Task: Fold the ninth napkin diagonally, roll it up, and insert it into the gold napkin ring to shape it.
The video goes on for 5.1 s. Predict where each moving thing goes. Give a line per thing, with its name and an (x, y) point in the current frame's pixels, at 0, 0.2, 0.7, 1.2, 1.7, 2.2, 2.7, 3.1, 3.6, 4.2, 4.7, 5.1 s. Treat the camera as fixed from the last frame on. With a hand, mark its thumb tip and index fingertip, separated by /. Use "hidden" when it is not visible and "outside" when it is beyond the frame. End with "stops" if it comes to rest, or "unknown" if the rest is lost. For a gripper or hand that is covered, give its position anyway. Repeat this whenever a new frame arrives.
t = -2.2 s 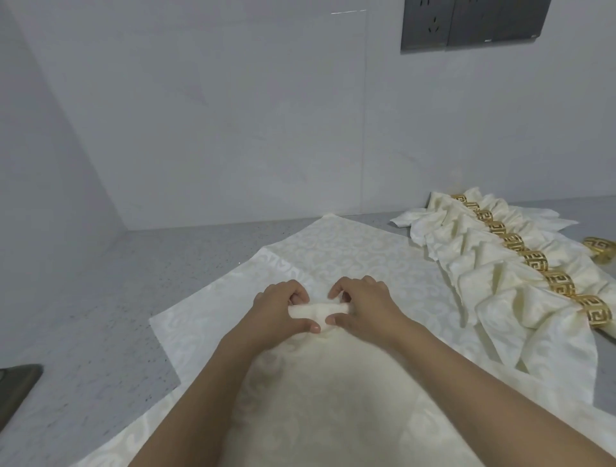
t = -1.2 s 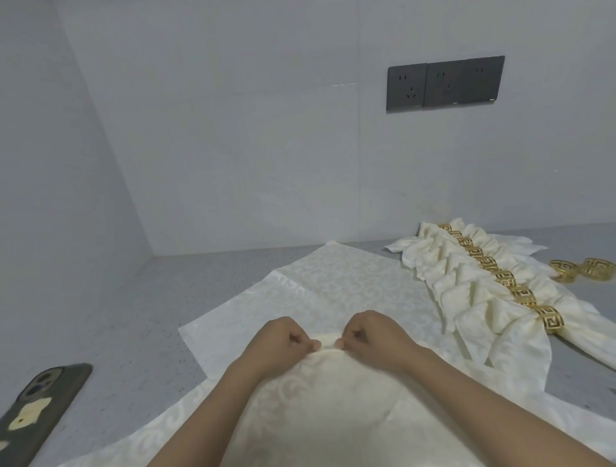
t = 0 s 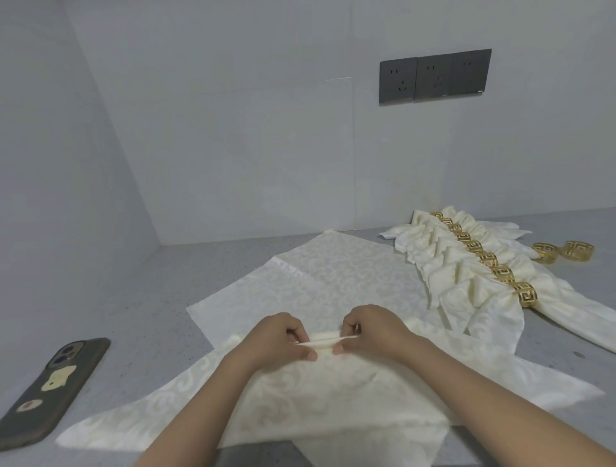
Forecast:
cream patterned cloth napkin: (325, 390) (327, 391) (329, 390) (329, 375) (329, 383) (330, 382) (332, 365) (331, 369) (334, 371) (335, 385) (287, 388) (276, 390)
left hand: (317, 354)/(307, 347) (317, 338)/(307, 352) (323, 350)/(311, 330) (322, 334)/(312, 333) (305, 345)/(307, 353) (317, 367)/(304, 341) (317, 359)/(304, 350) (310, 346)/(321, 338) (314, 375)/(321, 337) (313, 407)/(321, 357) (267, 372)/(279, 350) (266, 384)/(249, 374)
right hand: (331, 345)/(351, 342) (337, 334)/(357, 350) (334, 345)/(341, 327) (337, 332)/(349, 327) (343, 343)/(367, 354) (346, 356)/(351, 334) (346, 345)/(359, 339) (344, 351)/(364, 356) (353, 360)/(338, 334) (354, 388)/(340, 357) (296, 376)/(298, 369) (276, 385)/(274, 371)

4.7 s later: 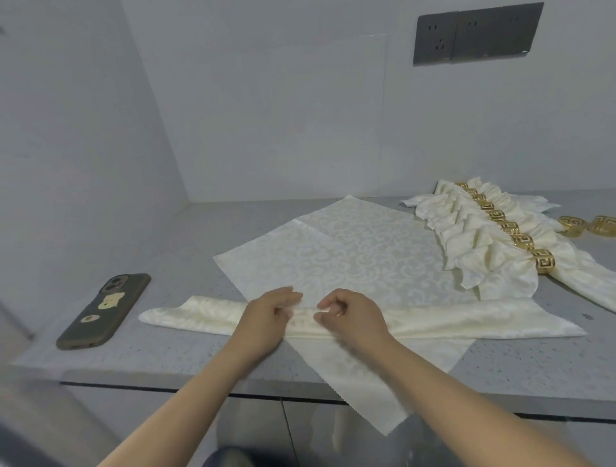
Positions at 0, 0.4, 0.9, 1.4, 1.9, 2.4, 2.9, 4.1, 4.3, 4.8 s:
cream patterned cloth napkin: (306, 323) (296, 324) (301, 324) (315, 331) (320, 333) (335, 339) (346, 332) (367, 331) (361, 331) (339, 340)
left hand: (289, 309)/(300, 292) (287, 319)/(273, 310) (288, 318)/(279, 311) (300, 323)/(306, 325) (334, 337)/(308, 321) (319, 325)/(329, 300) (332, 338)/(338, 306) (334, 325)/(358, 309) (334, 329)/(344, 304) (332, 330)/(321, 323)
right hand: (315, 312)/(317, 307) (297, 319)/(295, 308) (300, 324)/(297, 310) (328, 320)/(342, 337) (325, 328)/(348, 337) (344, 332)/(350, 333) (347, 334)/(348, 295) (357, 307)/(363, 297) (350, 303)/(354, 306) (331, 309)/(346, 312)

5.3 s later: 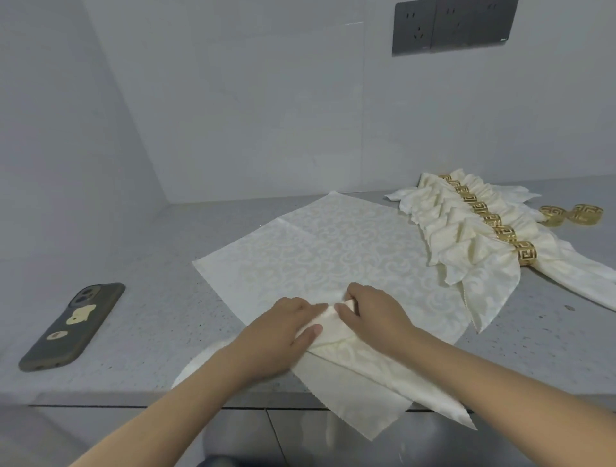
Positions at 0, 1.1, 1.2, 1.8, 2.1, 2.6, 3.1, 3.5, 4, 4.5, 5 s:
cream patterned cloth napkin: (332, 332) (328, 323) (329, 320) (331, 318) (332, 318) (336, 314) (336, 309) (338, 308) (398, 275) (487, 248) (518, 209)
left hand: (319, 321)/(329, 296) (313, 323)/(329, 305) (312, 322)/(328, 308) (325, 316)/(332, 306) (319, 320)/(336, 306) (330, 321)/(334, 306) (334, 314)/(340, 293) (336, 311)/(341, 299) (389, 279)/(398, 266) (459, 244)/(463, 231) (486, 204)/(489, 197)
right hand: (336, 300)/(346, 302) (341, 313)/(335, 311) (343, 307)/(336, 315) (338, 327)/(338, 321) (338, 316)/(339, 317) (339, 320)/(337, 315) (334, 319)/(340, 312) (340, 309)/(337, 309) (399, 275)/(398, 271) (538, 240)/(525, 239) (557, 215)/(554, 206)

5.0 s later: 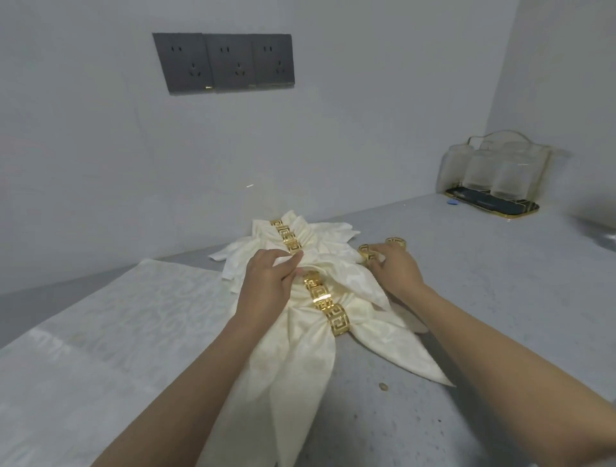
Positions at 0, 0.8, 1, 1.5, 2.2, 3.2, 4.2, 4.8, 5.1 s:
cream patterned cloth napkin: (327, 267) (309, 277) (294, 291) (238, 332) (208, 387) (202, 434) outside outside outside
gold napkin ring: (368, 254) (370, 249) (357, 265) (327, 350) (282, 400) (230, 439) outside outside outside
left hand: (294, 267)/(300, 256) (271, 275)/(274, 259) (251, 293)/(253, 273) (159, 353)/(163, 325) (140, 405)/(146, 371) (168, 452)/(187, 410) outside/(192, 460) outside/(202, 424) outside/(210, 455)
right hand: (369, 259)/(367, 248) (362, 251)/(371, 231) (351, 267)/(357, 245) (320, 363)/(330, 340) (273, 423)/(286, 377) outside/(226, 389) outside/(201, 459) outside/(199, 452) outside/(210, 446)

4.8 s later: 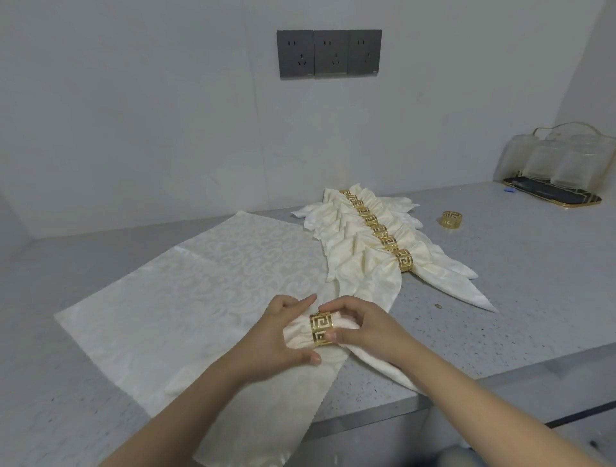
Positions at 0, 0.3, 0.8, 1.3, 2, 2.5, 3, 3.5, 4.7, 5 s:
cream patterned cloth napkin: (310, 331) (309, 333) (304, 331) (291, 329) (304, 334) (308, 307) (309, 301) (314, 299) (398, 280) (399, 283)
gold napkin ring: (322, 327) (320, 331) (304, 330) (304, 327) (306, 333) (311, 305) (308, 299) (313, 297) (415, 272) (417, 275)
left hand: (324, 356)/(319, 296) (327, 350)/(323, 315) (298, 344)/(284, 300) (284, 343)/(272, 352) (281, 320)/(264, 330) (301, 281)/(294, 294) (321, 312)/(292, 274) (321, 313)/(297, 282) (389, 266)/(378, 265) (389, 267)/(377, 267)
right hand: (323, 336)/(318, 310) (328, 333)/(324, 309) (321, 331)/(317, 304) (295, 338)/(292, 300) (325, 309)/(341, 326) (336, 267)/(328, 277) (336, 276)/(347, 307) (343, 277)/(339, 298) (432, 253)/(435, 259) (434, 256)/(433, 263)

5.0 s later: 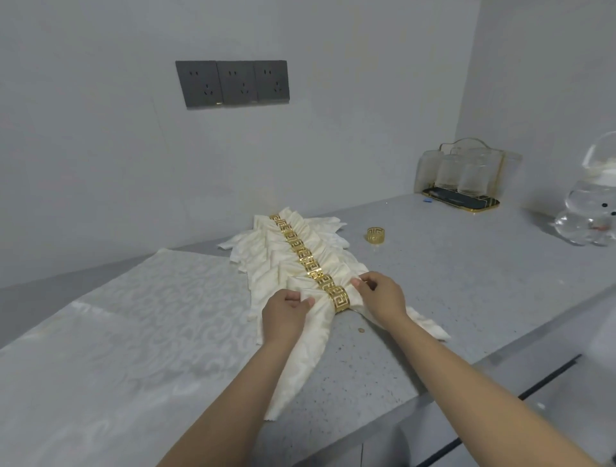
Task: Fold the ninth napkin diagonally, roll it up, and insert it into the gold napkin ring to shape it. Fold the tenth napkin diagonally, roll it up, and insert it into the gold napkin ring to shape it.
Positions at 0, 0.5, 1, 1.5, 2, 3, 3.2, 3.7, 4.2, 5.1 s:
cream patterned cloth napkin: (329, 308) (314, 314) (335, 308) (335, 308) (335, 308) (335, 308) (335, 308) (335, 308) (335, 308) hidden
cream patterned cloth napkin: (140, 351) (140, 351) (140, 351) (155, 353) (110, 364) (71, 418) (96, 396) (105, 395) (119, 402) (112, 414)
left hand: (311, 296)/(300, 297) (279, 296)/(279, 296) (171, 379)/(179, 375) (121, 450)/(121, 392) outside/(46, 422) outside outside (23, 447)/(37, 422) (32, 338)/outside (20, 346)/(6, 343)
right hand: (355, 278)/(357, 284) (321, 280)/(317, 275) (186, 364)/(184, 352) (140, 450)/(150, 386) outside/(72, 422) (33, 417)/(59, 408) (92, 362)/(96, 356) (71, 417)/(72, 410) (98, 289)/(98, 319) (86, 318)/(104, 307)

